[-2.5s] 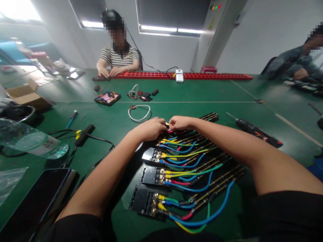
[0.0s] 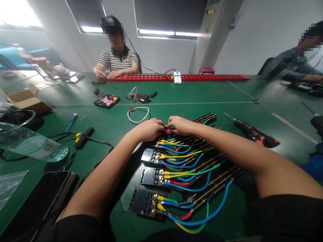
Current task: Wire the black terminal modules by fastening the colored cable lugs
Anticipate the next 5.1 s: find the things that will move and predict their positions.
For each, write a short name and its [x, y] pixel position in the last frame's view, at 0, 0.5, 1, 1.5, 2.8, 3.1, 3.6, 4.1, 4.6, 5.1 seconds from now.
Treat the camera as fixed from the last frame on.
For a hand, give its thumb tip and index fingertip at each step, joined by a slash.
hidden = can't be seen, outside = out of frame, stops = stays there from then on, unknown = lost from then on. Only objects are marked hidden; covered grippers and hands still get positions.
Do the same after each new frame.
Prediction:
small metal screw: hidden hidden hidden hidden hidden hidden [126, 140] [132, 125] [156, 123] [159, 122]
left hand: [161, 132]/[166, 133] [162, 133]/[166, 133] [162, 133]/[166, 133] [161, 133]/[167, 132] [127, 131]/[132, 130] [123, 137]/[124, 137] [125, 139]/[123, 140] [132, 128]/[131, 130] [155, 124]/[155, 122] [156, 122]/[158, 120]

